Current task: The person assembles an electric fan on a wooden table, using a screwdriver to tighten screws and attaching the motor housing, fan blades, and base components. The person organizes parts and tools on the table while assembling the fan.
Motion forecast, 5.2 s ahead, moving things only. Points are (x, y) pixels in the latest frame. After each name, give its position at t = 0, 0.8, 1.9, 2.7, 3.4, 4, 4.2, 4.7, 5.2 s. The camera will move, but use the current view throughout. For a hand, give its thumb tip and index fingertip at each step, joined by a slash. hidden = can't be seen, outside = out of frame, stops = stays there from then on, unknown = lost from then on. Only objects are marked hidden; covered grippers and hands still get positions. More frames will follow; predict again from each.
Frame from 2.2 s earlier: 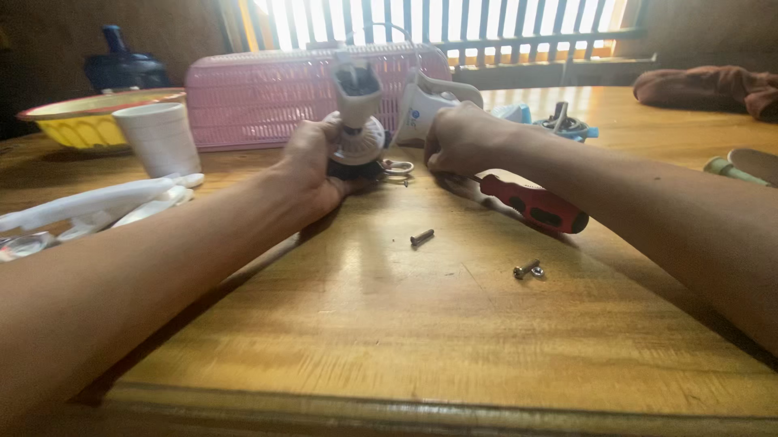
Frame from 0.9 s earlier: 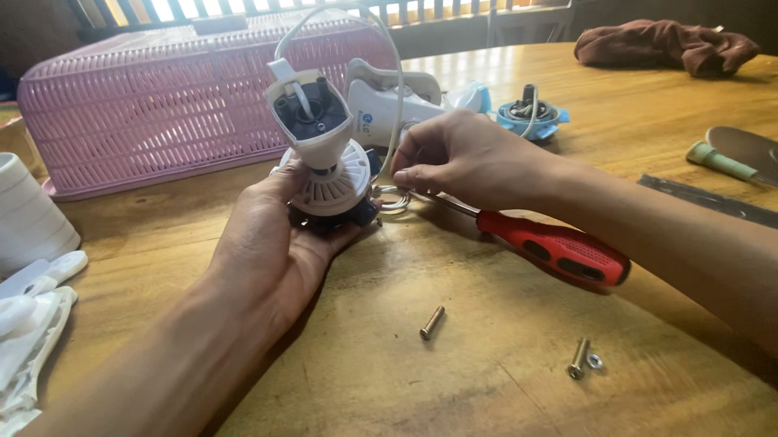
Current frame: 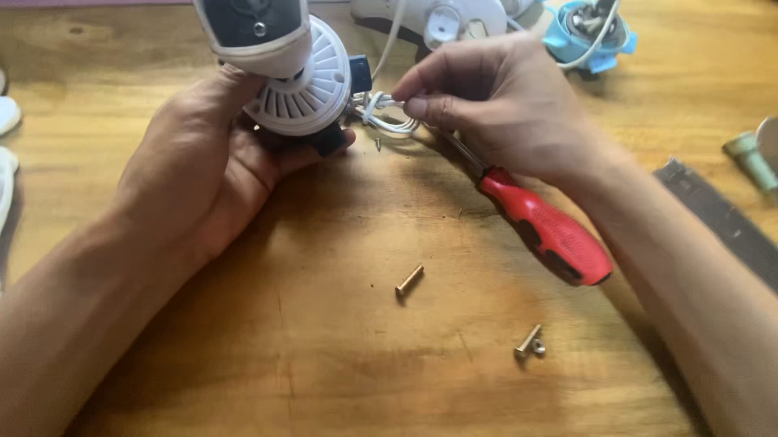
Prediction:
white fan motor housing: (286, 67) (249, 94) (249, 56) outside outside outside stops
small screw: (399, 101) hidden hidden hidden hidden outside outside stops
long metal bolt: (410, 280) (410, 280) (410, 280) (410, 280) hidden hidden hidden hidden (319, 311)
left hand: (248, 57)/(295, 58) (177, 56)/(215, 64) (186, 51)/(262, 57) outside outside outside outside outside (325, 316)/(294, 287)
right hand: (410, 108)/(398, 96) outside/(407, 19) outside outside outside outside outside outside (529, 96)/(504, 50)

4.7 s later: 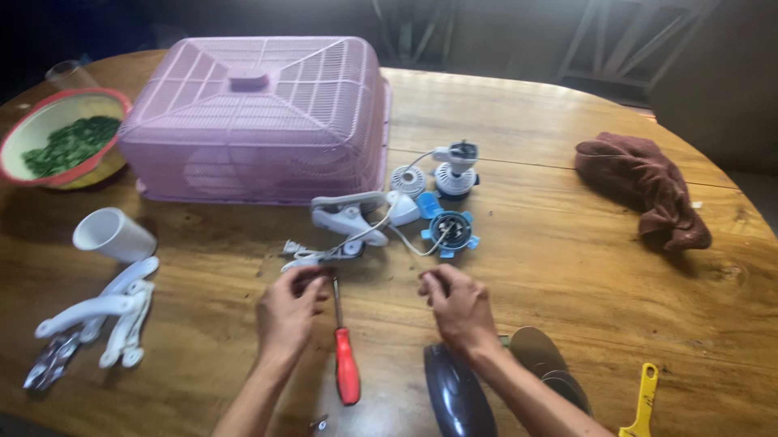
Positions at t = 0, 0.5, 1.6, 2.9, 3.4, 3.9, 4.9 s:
long metal bolt: hidden (274, 376) hidden hidden (494, 197) (489, 208) (489, 208)
bunch of white plastic fan arms: (112, 313) (112, 313) (112, 313) (112, 313) (112, 313) (106, 303) (155, 285)
left hand: (319, 280)/(320, 270) (266, 382)/(262, 374) (266, 305)/(267, 292) (384, 259)/(385, 251) (355, 261)/(360, 255) (157, 328)/(128, 276) (172, 311)/(130, 287)
right hand: (427, 279)/(422, 281) (309, 347)/(313, 331) (281, 299)/(284, 301) (499, 198)/(503, 193) (481, 200)/(486, 191) (384, 281)/(386, 269) (328, 343)/(328, 328)

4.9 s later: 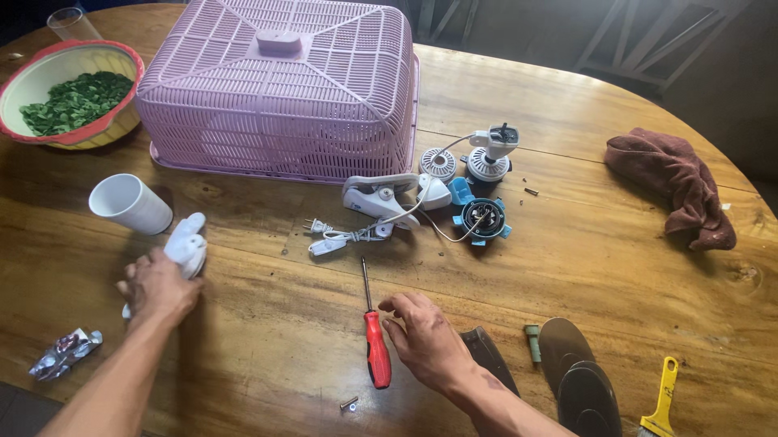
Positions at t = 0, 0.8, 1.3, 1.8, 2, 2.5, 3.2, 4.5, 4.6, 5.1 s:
bunch of white plastic fan arms: (176, 255) (299, 248) (310, 246) (345, 257) (374, 254) (522, 197) (549, 146) (543, 181) stops
red-handled screwdriver: (374, 334) (374, 334) (374, 334) (374, 334) (374, 334) (374, 334) (374, 334) (368, 320) (373, 319) (549, 268)
left hand: (202, 283)/(158, 257) (296, 283)/(279, 268) (312, 281)/(296, 271) (351, 288)/(333, 267) (375, 283)/(360, 265) (523, 229)/(497, 207) (551, 168)/(528, 148) (337, 258)/(328, 233) (337, 265)/(327, 242) (358, 283)/(331, 264)
right hand: (386, 323)/(385, 308) (358, 433)/(355, 406) (355, 418)/(363, 409) (349, 423)/(359, 408) (371, 394)/(367, 375) (544, 224)/(542, 225) (558, 174)/(560, 172) (387, 358)/(390, 334) (397, 350)/(403, 333) (544, 294)/(554, 299)

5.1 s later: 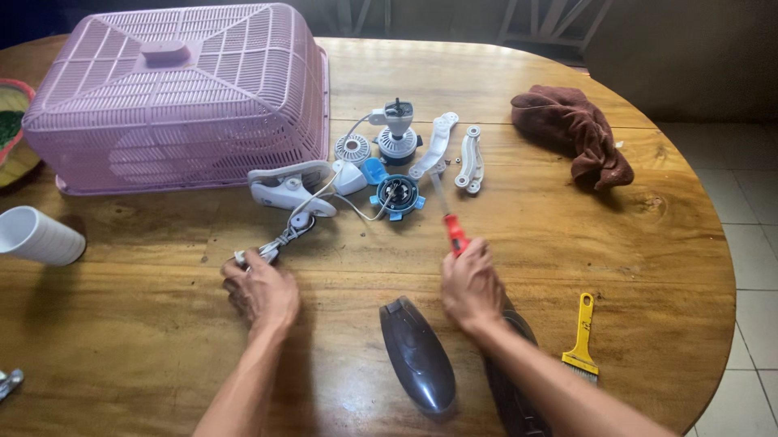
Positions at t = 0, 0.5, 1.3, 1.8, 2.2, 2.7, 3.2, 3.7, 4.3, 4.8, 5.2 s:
red-handled screwdriver: (453, 227) (501, 176) (509, 174) stops
white power cord with plug and switch: (267, 249) (319, 241) (363, 261) (343, 257) stops
white fan clamp base: (291, 188) (304, 183) stops
dark translucent fan blades: (468, 362) (468, 362) (468, 362) (470, 346) (472, 328) (513, 249) (523, 221) (545, 193) (542, 179) (513, 182) (502, 181)
left hand: (287, 275)/(255, 260) (338, 264)/(316, 253) (390, 302)/(366, 287) (458, 348)/(414, 335) (469, 320)/(436, 315) (475, 288)/(455, 271) (501, 284)/(477, 263) (521, 304)/(493, 288) (532, 242)/(504, 230) (546, 202)/(520, 200) (545, 182)/(523, 183)
right hand: (453, 252)/(465, 256) (496, 194)/(512, 199) (532, 252)/(555, 234) (494, 366)/(533, 293) (489, 329)/(504, 309) (533, 227)/(539, 229) (565, 199)/(560, 200) (594, 170)/(585, 170) (591, 151)/(582, 152) (562, 142)/(553, 140) (568, 112)/(558, 119)

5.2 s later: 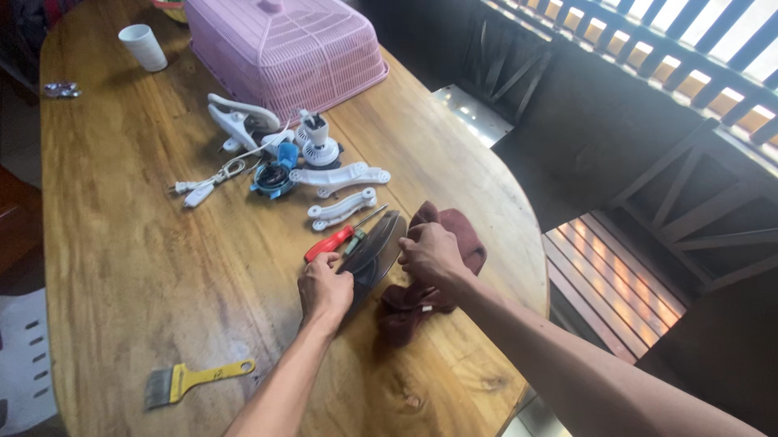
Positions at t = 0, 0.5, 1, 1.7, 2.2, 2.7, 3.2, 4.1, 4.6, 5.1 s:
dark translucent fan blades: (368, 261) (338, 272) stops
left hand: (346, 275)/(337, 260) (377, 244)/(363, 232) (397, 221)/(382, 215) (378, 175)/(361, 172) (368, 169)/(357, 170) (363, 173)/(355, 171) (341, 191)/(335, 190) (322, 206)/(315, 209) (325, 208)/(318, 210) (332, 207)/(326, 212)
right hand: (401, 237)/(404, 240) (434, 194)/(428, 189) (449, 161)/(440, 165) (379, 129)/(374, 137) (345, 131)/(342, 140) (334, 134)/(332, 142) (328, 149)/(323, 156) (327, 168)/(320, 174) (334, 154)/(333, 164) (326, 140)/(324, 149)

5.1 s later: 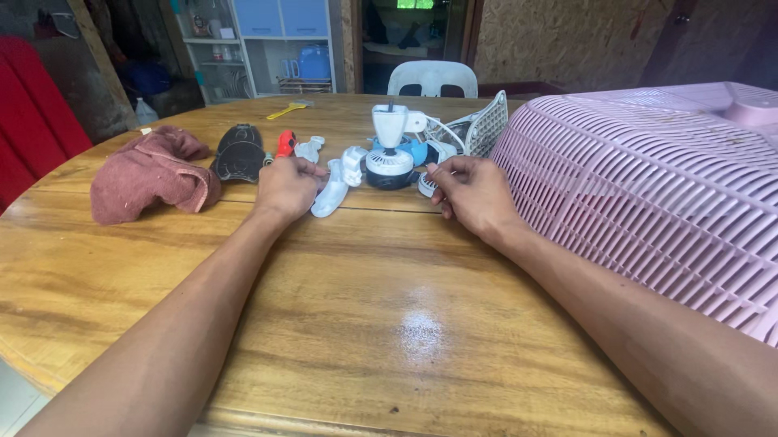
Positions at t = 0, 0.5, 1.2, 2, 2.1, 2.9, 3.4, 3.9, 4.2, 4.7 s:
pink mesh food cover: (650, 194) (651, 201) (646, 197) (646, 196) (648, 197) (659, 214) stops
right hand: (430, 169)/(428, 183) (464, 152)/(466, 168) (477, 159)/(474, 176) (494, 165)/(491, 182) (499, 167)/(496, 184) (486, 177)/(486, 179) (397, 180)/(402, 182) (392, 183)/(399, 188) (419, 179)/(420, 179) (377, 148)/(409, 89)

